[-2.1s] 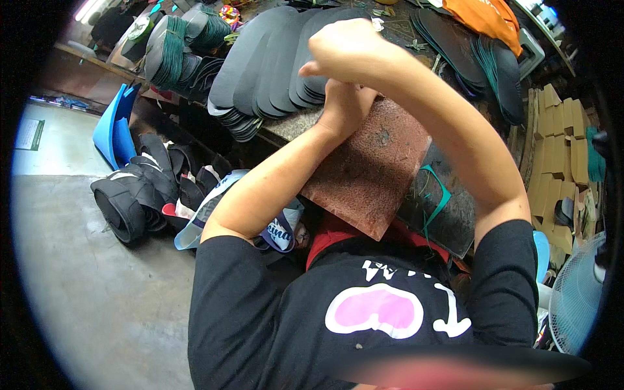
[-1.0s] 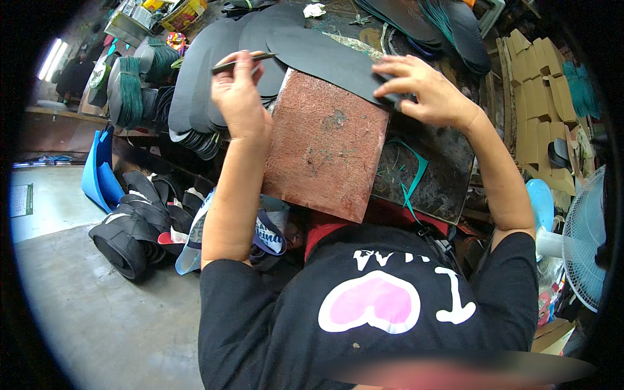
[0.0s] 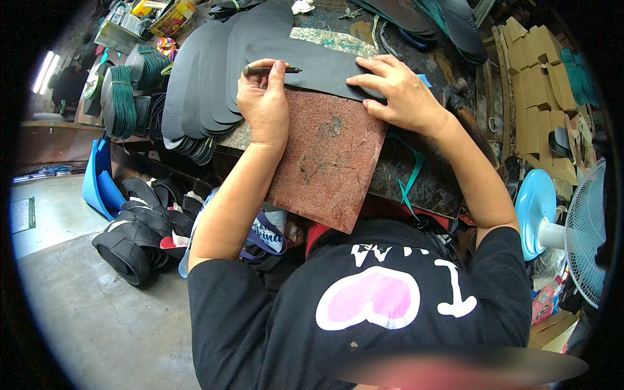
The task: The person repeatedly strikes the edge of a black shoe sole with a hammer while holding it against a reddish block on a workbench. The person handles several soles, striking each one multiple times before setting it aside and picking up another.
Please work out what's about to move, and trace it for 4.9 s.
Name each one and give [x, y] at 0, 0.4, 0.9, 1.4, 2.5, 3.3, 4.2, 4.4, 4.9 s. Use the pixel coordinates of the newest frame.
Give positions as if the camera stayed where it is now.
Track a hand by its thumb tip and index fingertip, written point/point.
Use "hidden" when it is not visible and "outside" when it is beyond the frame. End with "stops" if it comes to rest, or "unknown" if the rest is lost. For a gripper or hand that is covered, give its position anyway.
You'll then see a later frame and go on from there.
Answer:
metal hole punch: [273, 70] [286, 72] [286, 68] [309, 57] [339, 40] [333, 42] [348, 43] [339, 38] [337, 40]
wooden-handled hammer: [462, 117] [462, 117] [465, 115] [432, 82] [397, 35] [484, 33] [472, 42] [415, 55] [454, 36]
black shoe sole: [317, 68] [324, 73] [329, 75] [329, 76] [331, 72] stops
left hand: [281, 62]/[274, 63] [295, 66]/[291, 66] [294, 62]/[291, 61] [315, 49]/[314, 49] [348, 43]/[334, 39] [345, 42]/[335, 34] [356, 45]/[346, 40] [350, 41]/[341, 35] [348, 42]/[343, 41]
right hand: [369, 100]/[354, 79] [377, 99]/[362, 74] [468, 129]/[475, 109] [437, 99]/[434, 74] [409, 47]/[407, 12] [459, 50]/[462, 10] [451, 60]/[456, 21] [414, 70]/[417, 45] [459, 65]/[462, 32]

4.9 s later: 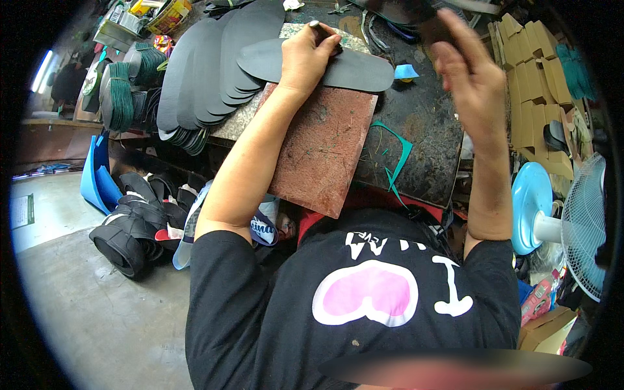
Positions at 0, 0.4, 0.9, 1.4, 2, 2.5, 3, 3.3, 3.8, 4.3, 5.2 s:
metal hole punch: [325, 34] [322, 36] [349, 38] [287, 21] [307, 34] [331, 38] [302, 30] [310, 32] [323, 35] [335, 38] [345, 36]
wooden-handled hammer: [429, 19] [396, 55] [472, 27] [402, 62] [402, 63] [399, 64] [401, 62] [401, 62] [400, 63] [403, 55] [399, 62]
left hand: [336, 36]/[331, 35] [331, 30]/[329, 31] [357, 42]/[349, 35] [295, 15]/[296, 16] [319, 28]/[316, 29] [340, 34]/[338, 34] [312, 26]/[310, 26] [321, 29]/[316, 30] [335, 32]/[332, 33] [346, 38]/[344, 36] [346, 29]/[348, 32]
right hand: [440, 51]/[443, 20] [403, 71]/[405, 50] [453, 50]/[456, 13] [408, 76]/[410, 55] stops

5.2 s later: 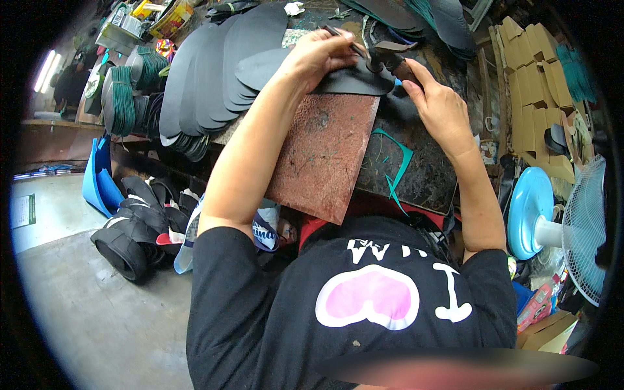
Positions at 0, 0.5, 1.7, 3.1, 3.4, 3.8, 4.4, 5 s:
metal hole punch: [346, 42] [299, 44] [310, 40] [313, 36] [327, 38] [330, 39] [356, 42] [288, 31]
wooden-handled hammer: [400, 68] [400, 66] [400, 32] [398, 62] [456, 25] [401, 58] [452, 31] [390, 61]
left hand: [347, 35]/[349, 38] [308, 38]/[306, 40] [322, 38]/[317, 38] [324, 33]/[325, 36] [341, 40]/[334, 38] [341, 38]/[334, 35] [363, 47]/[351, 39] [299, 27]/[297, 29]
right hand: [406, 82]/[410, 62] [408, 79]/[412, 61] [408, 52]/[409, 18] [404, 76]/[407, 55] [454, 51]/[456, 16] [408, 73]/[410, 50] [450, 55]/[447, 16] [397, 75]/[401, 54]

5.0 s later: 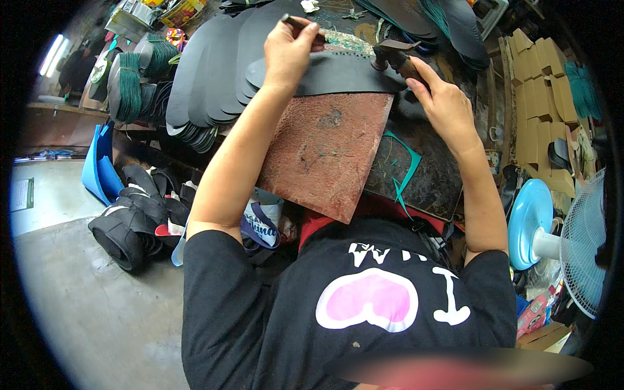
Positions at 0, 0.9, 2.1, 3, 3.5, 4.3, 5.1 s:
metal hole punch: [304, 28] [333, 36] [333, 39] [342, 37] [311, 23] [352, 39] [357, 39]
wooden-handled hammer: [404, 65] [412, 51] [412, 55] [460, 30] [404, 63] [398, 39] [403, 39]
left hand: [315, 24]/[313, 27] [345, 40]/[337, 34] [343, 37]/[340, 39] [355, 38]/[350, 40] [322, 15]/[323, 17] [355, 48]/[345, 41] [363, 48]/[351, 37]
right hand: [410, 80]/[414, 60] [411, 67]/[415, 45] [417, 68]/[419, 44] [466, 58]/[468, 25] [408, 76]/[412, 55] [403, 57]/[408, 23] [412, 56]/[417, 22]

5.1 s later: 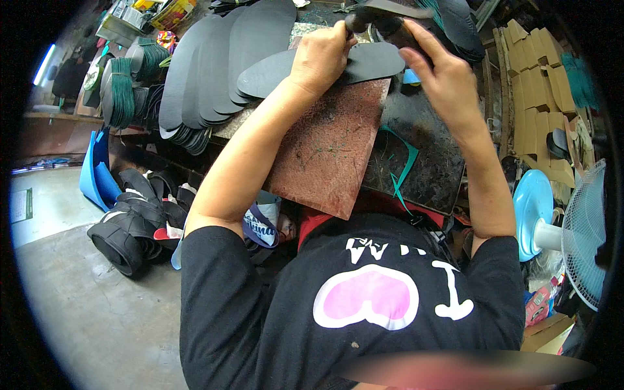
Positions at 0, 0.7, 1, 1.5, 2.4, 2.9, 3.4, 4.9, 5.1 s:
metal hole punch: [349, 33] [345, 31] [327, 30] [316, 34] [328, 30] [309, 27] [320, 31] [344, 42] [353, 42]
wooden-handled hammer: [396, 30] [457, 22] [387, 51] [395, 40] [422, 21] [395, 50] [463, 10] [452, 101] [452, 101]
black shoe sole: [322, 66] [322, 68] [322, 72] [322, 72] [324, 68] [321, 73] [325, 69] outside outside
left hand: [355, 42]/[343, 31] [357, 37]/[345, 32] [334, 23]/[331, 24] [325, 31]/[322, 31] [342, 34]/[333, 28] [318, 20]/[318, 22] [332, 31]/[327, 30] [358, 43]/[355, 39] [363, 47]/[353, 42]
right hand: [406, 48]/[409, 13] [453, 50]/[459, 11] [395, 63]/[397, 40] [405, 56]/[408, 34] [430, 43]/[432, 9] [402, 65]/[405, 45] [470, 40]/[472, 0] [382, 7]/outside [380, 15]/[401, 10]

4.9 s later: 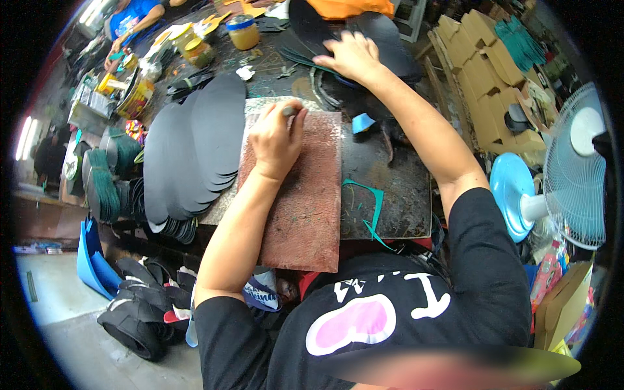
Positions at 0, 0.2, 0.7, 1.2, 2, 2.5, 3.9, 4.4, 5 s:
metal hole punch: [291, 113] [299, 109] [285, 98] [259, 126] [215, 185] [249, 190] [288, 105] [354, 91] [258, 114]
wooden-handled hammer: [402, 136] [402, 136] [402, 136] [402, 136] [402, 136] [402, 136] [411, 136] [408, 134] [346, 121]
black shoe sole: [317, 34] [309, 50] [329, 58] stops
black shoe sole: [218, 122] [218, 122] [216, 123] [190, 83] [282, 121] [279, 144] stops
left hand: [303, 110]/[299, 108] [309, 111]/[299, 109] [296, 101]/[284, 101] [262, 111]/[256, 99] [217, 181]/[218, 177] [254, 183]/[252, 179] [303, 103]/[299, 103] [365, 104]/[354, 93] [263, 108]/[261, 108]
right hand: [318, 61]/[328, 45] [318, 69]/[336, 57] [223, 178]/[217, 155] [208, 65]/[192, 61] [318, 174]/[312, 167] [336, 167]/[321, 141] [413, 148]/[416, 128] [414, 146]/[417, 129] [358, 132]/[354, 110]

